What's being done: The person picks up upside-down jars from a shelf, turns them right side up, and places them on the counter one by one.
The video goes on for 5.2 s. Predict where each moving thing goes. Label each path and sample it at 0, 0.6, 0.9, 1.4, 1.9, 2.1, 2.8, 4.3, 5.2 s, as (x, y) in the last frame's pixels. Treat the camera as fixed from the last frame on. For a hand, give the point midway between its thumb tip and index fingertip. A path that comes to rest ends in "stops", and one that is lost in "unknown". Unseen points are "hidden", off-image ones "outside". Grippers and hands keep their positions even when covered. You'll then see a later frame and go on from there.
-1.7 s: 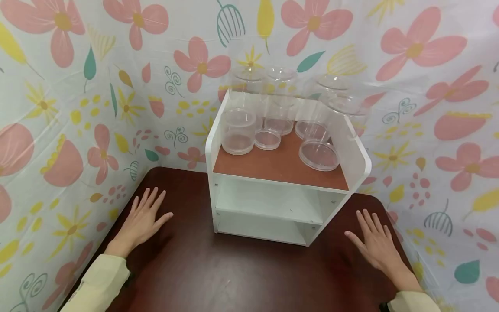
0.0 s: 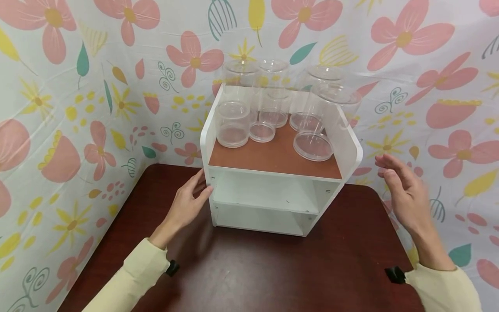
wide tall clear plastic jar: (325, 121) (325, 121) (325, 121) (325, 121) (325, 121) (325, 121) (324, 121) (338, 127) (357, 157)
right hand: (391, 162) (388, 140) (380, 133) (366, 120) (353, 110) (350, 103) (334, 102) (367, 108) (392, 142)

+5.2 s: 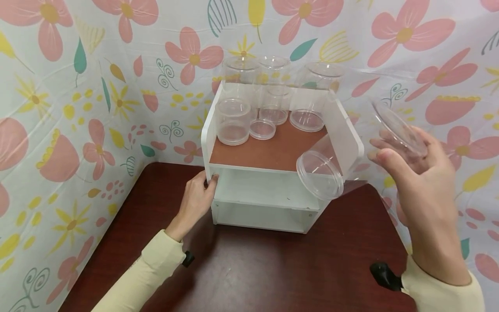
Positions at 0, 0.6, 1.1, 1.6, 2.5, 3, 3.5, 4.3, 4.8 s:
wide tall clear plastic jar: (359, 154) (357, 184) (345, 204) (333, 217) (319, 226) (312, 226) (308, 229) (295, 229) (292, 229)
left hand: (224, 179) (224, 179) (225, 179) (225, 178) (225, 174) (215, 177) (241, 212) (275, 237) (277, 238)
right hand: (395, 139) (394, 171) (380, 192) (366, 204) (349, 215) (342, 216) (337, 218) (328, 221) (323, 222)

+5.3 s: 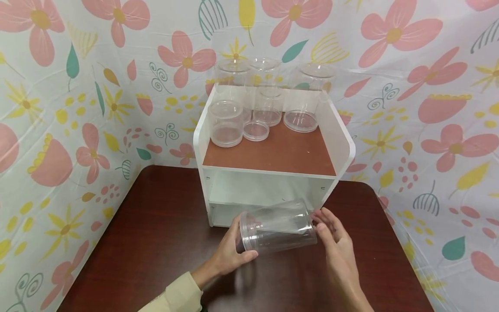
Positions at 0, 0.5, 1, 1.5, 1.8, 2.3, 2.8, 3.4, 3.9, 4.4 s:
wide tall clear plastic jar: (278, 228) (272, 230) (256, 231) (237, 227) (231, 227) (226, 225) (225, 231) (225, 235) stops
left hand: (261, 231) (255, 226) (247, 221) (236, 216) (232, 215) (233, 214) (234, 219) (233, 224) stops
right hand: (328, 215) (340, 193) (335, 184) stops

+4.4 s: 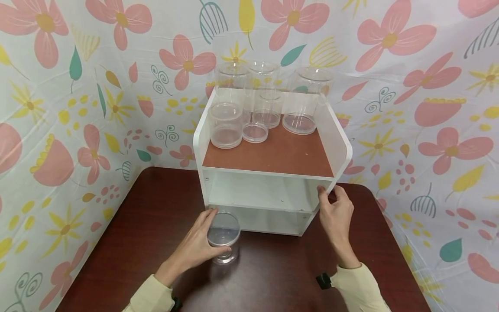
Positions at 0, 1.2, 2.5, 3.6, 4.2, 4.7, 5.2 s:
left hand: (232, 228) (233, 226) (239, 185) (250, 101) (259, 77) (270, 75) (271, 78)

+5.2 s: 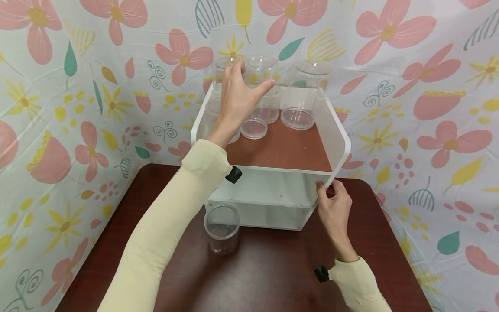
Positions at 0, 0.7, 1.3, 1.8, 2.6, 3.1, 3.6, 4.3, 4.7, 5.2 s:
slim tall clear plastic jar: (257, 98) (262, 109) (253, 126) (248, 140) (245, 178) (245, 194) (247, 200) (245, 207) (246, 208) (248, 210)
left hand: (269, 73) (269, 78) (254, 91) (245, 106) (238, 152) (242, 168) (242, 176) (239, 183) (240, 185) (240, 189)
right hand: (329, 182) (329, 182) (329, 182) (329, 182) (329, 181) (329, 181) (330, 184) (319, 205) (289, 221) (275, 229)

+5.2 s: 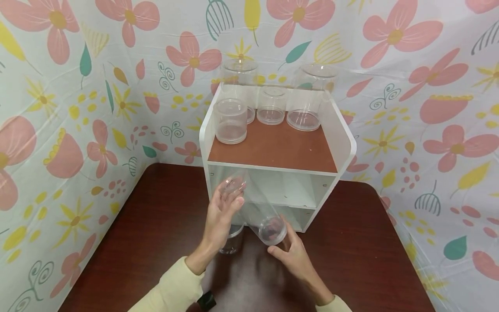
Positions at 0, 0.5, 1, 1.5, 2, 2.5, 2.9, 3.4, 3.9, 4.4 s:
slim tall clear plastic jar: (253, 209) (256, 212) (268, 213) (278, 222) (290, 223) (296, 222) (297, 221) (294, 217) (281, 218) (269, 223)
left hand: (246, 188) (247, 191) (239, 191) (222, 189) (216, 175) (222, 169) (222, 168) (222, 171) stops
right hand: (280, 229) (279, 231) (294, 232) (311, 226) (327, 220) (333, 214) (328, 212) (319, 207) (298, 207) (282, 209)

